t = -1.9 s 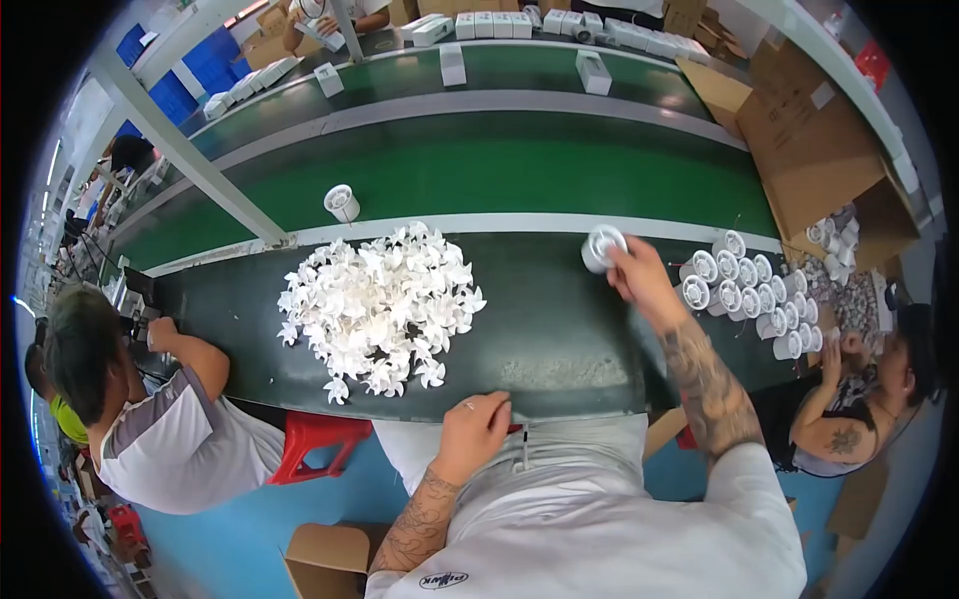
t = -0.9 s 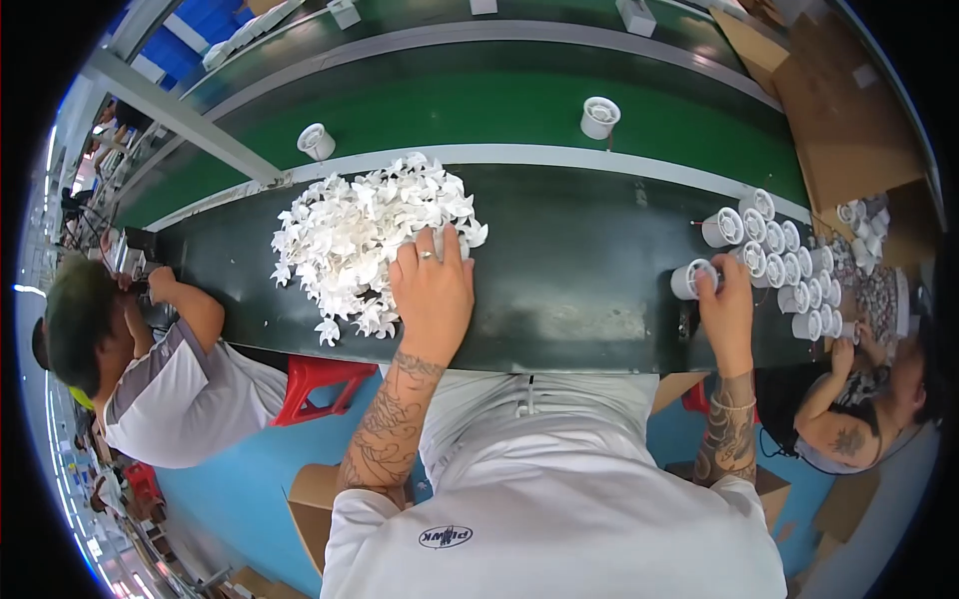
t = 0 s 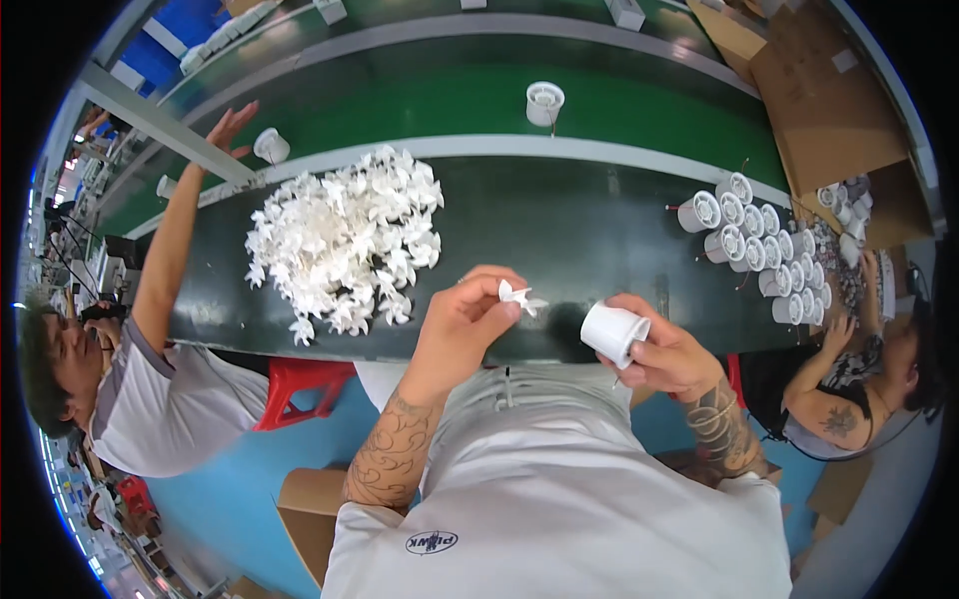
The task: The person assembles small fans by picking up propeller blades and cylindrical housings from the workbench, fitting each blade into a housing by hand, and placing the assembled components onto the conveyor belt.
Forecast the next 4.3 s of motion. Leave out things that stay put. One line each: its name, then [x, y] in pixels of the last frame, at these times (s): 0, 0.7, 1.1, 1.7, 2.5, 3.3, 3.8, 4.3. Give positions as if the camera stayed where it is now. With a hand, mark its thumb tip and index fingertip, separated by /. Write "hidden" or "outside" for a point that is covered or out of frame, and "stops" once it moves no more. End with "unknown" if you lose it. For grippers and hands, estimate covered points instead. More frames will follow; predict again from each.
white cylindrical fan housing: [614, 332] [631, 414] [594, 429] [573, 420] [620, 112] [583, 106] stops
white cylindrical fan housing: [698, 211] [698, 211] [698, 211] [698, 211] hidden [695, 215] [667, 224] [658, 228]
white propeller blade: [518, 298] [582, 428] [559, 449] [541, 435] hidden hidden hidden hidden
white propeller blade: hidden hidden hidden hidden hidden [410, 310] [431, 318] [454, 296]
left hand: [514, 305]/[519, 292] [563, 434]/[569, 418] [552, 449]/[538, 440] [537, 446]/[530, 411] [466, 323]/[464, 318] [420, 328]/[411, 308] [434, 337]/[423, 316] [456, 306]/[449, 295]
right hand: [632, 346]/[608, 306] [613, 416]/[579, 401] [591, 427]/[543, 414] [598, 395]/[555, 419] [624, 105]/[615, 108] [684, 228]/[690, 206] [671, 223]/[671, 208] [666, 223]/[652, 215]

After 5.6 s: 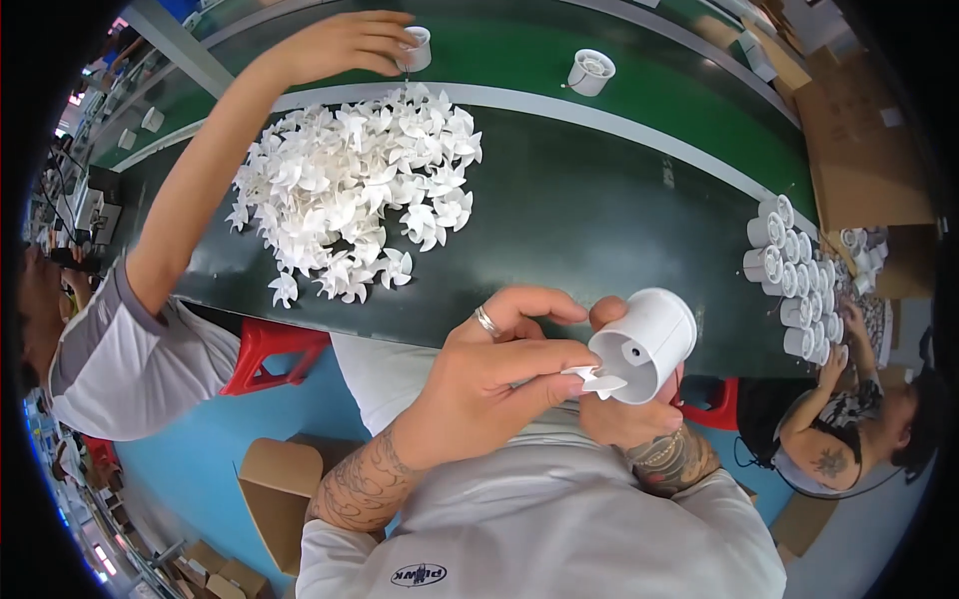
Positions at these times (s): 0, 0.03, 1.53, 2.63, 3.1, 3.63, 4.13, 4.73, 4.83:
white cylindrical fan housing: [644, 346] [641, 347] [604, 316] [592, 336] [678, 330] [793, 299] [816, 337] [830, 329] [824, 330]
white propeller blade: [595, 382] [596, 387] [531, 251] [535, 251] [601, 251] [697, 267] [730, 268] [766, 282] [763, 281]
left hand: [570, 384]/[584, 365] [571, 387]/[585, 368] [529, 254]/[535, 248] [526, 252]/[540, 253] [594, 247]/[604, 256] [703, 270]/[695, 266] [736, 269]/[729, 266] [766, 278]/[764, 293] [764, 278]/[760, 288]
right hand: [663, 333]/[593, 302] [669, 336]/[596, 302] [571, 340]/[548, 288] [584, 355]/[564, 293] [633, 361]/[601, 304] [703, 355]/[688, 306] [718, 342]/[718, 295] [783, 356]/[768, 312] [775, 351]/[756, 311]

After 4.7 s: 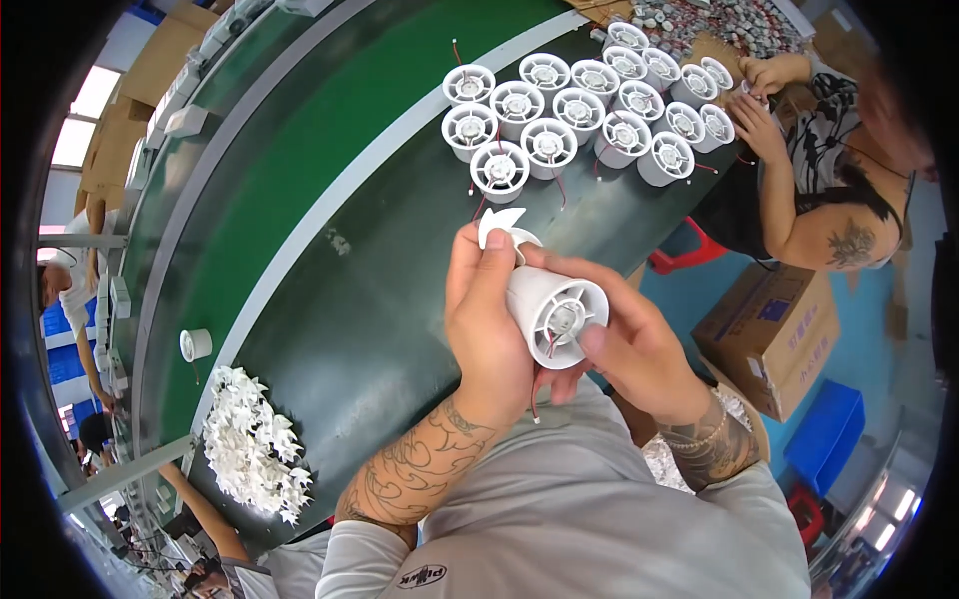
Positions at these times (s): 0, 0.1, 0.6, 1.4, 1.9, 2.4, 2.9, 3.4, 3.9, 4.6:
white cylindrical fan housing: [556, 313] [551, 319] [523, 358] [483, 421] [670, 373] [708, 390] [554, 468] [523, 484] [501, 487] [466, 480]
white propeller blade: [503, 231] [497, 238] [468, 273] [413, 368] [411, 470] [546, 540] [522, 510] [499, 517] [483, 521] [485, 513]
left hand: [495, 232]/[519, 242] [486, 241]/[506, 244] [455, 275]/[479, 269] [408, 378]/[417, 344] [395, 481]/[377, 433] [526, 523]/[525, 524] [507, 502]/[490, 493] [494, 511]/[470, 499] [480, 514]/[459, 506] [477, 494]/[451, 492]
right hand: [581, 334]/[546, 258] [567, 333]/[532, 269] [540, 379]/[505, 307] [498, 426]/[470, 369] [682, 278]/[688, 389] [665, 366]/[624, 347] [578, 510]/[543, 400] [592, 561]/[517, 427] [585, 561]/[489, 423] [519, 548]/[437, 433]

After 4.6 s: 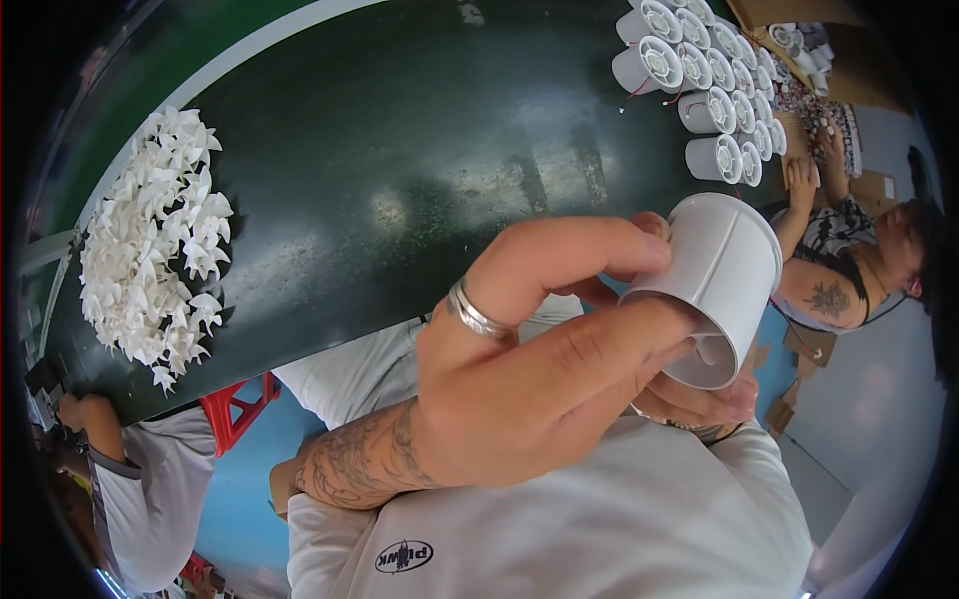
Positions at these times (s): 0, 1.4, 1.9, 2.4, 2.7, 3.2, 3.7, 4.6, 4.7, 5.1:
white cylindrical fan housing: [709, 288] [680, 296] [677, 343] [525, 506] [549, 561] [539, 466] [548, 431] [604, 399] [599, 395] [489, 356]
white propeller blade: [701, 347] [664, 345] [639, 382] [592, 430] [566, 454] [528, 485] [545, 436] [609, 426] [604, 422] [487, 354]
left hand: [648, 335]/[657, 313] [597, 331]/[593, 333] [626, 361]/[671, 299] [533, 509]/[541, 475] [507, 538]/[484, 520] [488, 486]/[464, 443] [495, 465]/[459, 417] [559, 512]/[453, 474] [557, 511]/[439, 475] [484, 383]/[393, 338]
right hand: [797, 363]/[685, 214] [693, 267]/[619, 273] [703, 170]/[591, 197] [434, 295]/[366, 345] [515, 261]/[442, 323] [505, 230]/[436, 283] [576, 253]/[498, 287] [718, 211]/[650, 216] [736, 207]/[671, 208] [524, 275]/[466, 269]

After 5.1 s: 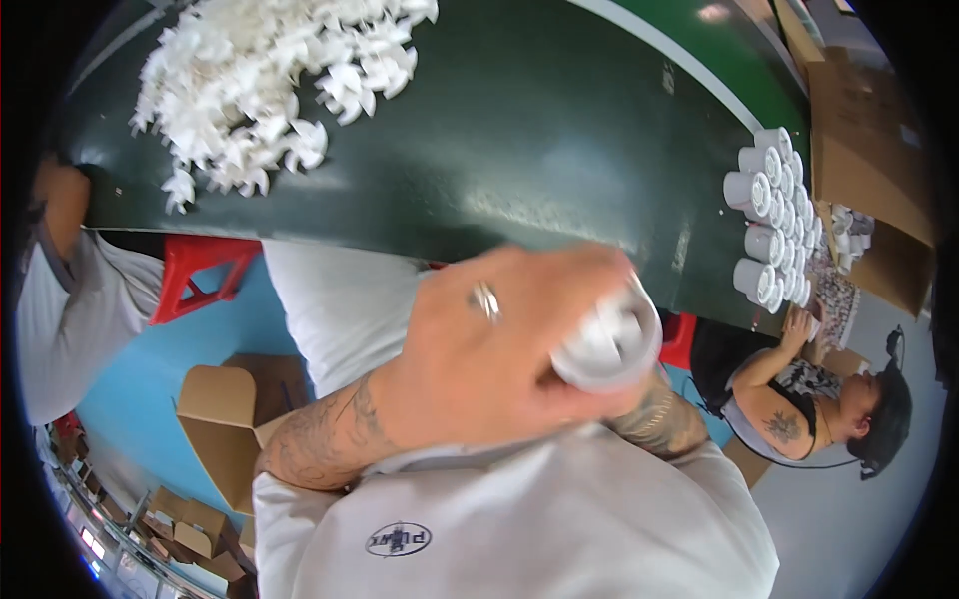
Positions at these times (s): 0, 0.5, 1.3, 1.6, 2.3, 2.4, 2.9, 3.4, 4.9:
white cylindrical fan housing: [610, 334] [542, 179] [530, 176] [492, 172] [162, 246] [128, 250] [112, 172] [112, 167] hidden
white cylindrical fan housing: [754, 280] [754, 280] [754, 280] [754, 280] hidden hidden hidden hidden [732, 276]
white propeller blade: [608, 332] [543, 183] hidden hidden hidden hidden hidden hidden hidden
left hand: [609, 352]/[617, 272] [528, 212]/[538, 155] [533, 210]/[545, 166] [454, 147]/[464, 129] [195, 263]/[108, 226] [165, 246]/[88, 241] [130, 166]/[85, 195] [128, 161]/[111, 161] [364, 172]/[352, 129]
right hand: [642, 288]/[590, 262] [584, 201]/[571, 168] [555, 200]/[556, 183] [527, 252]/[559, 128] [229, 260]/[162, 173] [310, 213]/[255, 120] [511, 232]/[523, 166] [515, 231]/[523, 171] [713, 285]/[734, 274]

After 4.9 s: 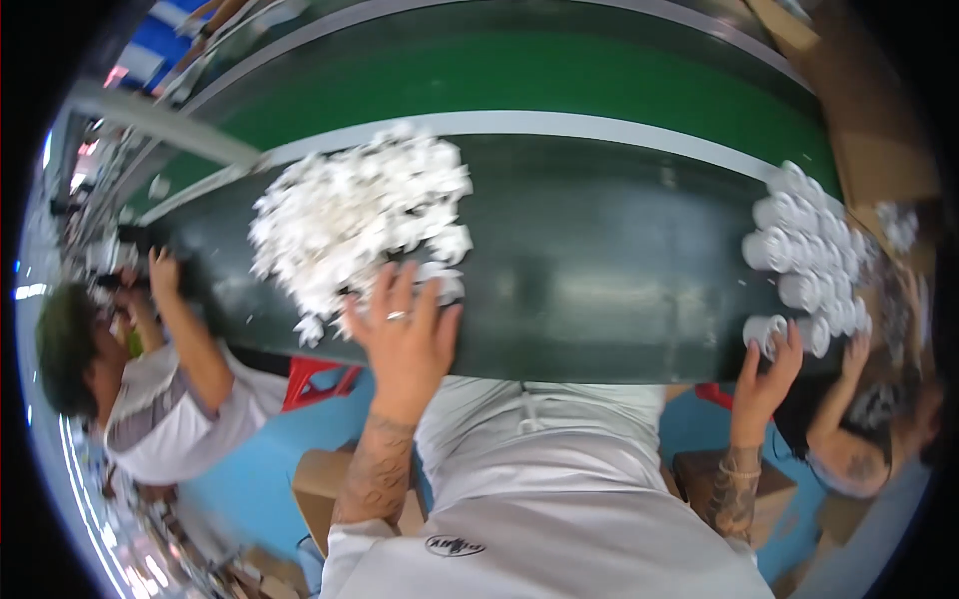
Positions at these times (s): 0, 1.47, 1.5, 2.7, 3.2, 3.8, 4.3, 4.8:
white cylindrical fan housing: [766, 334] [728, 297] stops
white cylindrical fan housing: [811, 335] [779, 347] [780, 344] [685, 326] [680, 315] [577, 407] [581, 419] [565, 446]
white propeller blade: hidden [551, 318] [558, 320] [519, 282] [524, 288] [547, 363] [513, 435] [551, 469]
left hand: [447, 312]/[432, 284] [530, 331]/[527, 307] [544, 335]/[541, 313] [522, 295]/[510, 268] [523, 299]/[517, 279] [547, 384]/[562, 367] [497, 439]/[505, 426] [534, 462]/[539, 452]
right hand: [757, 343]/[775, 328] [787, 359]/[778, 352] [788, 358]/[779, 350] [694, 333]/[673, 306] [684, 324]/[668, 303] [579, 428]/[554, 380] [605, 372]/[543, 375] [593, 395]/[543, 416]

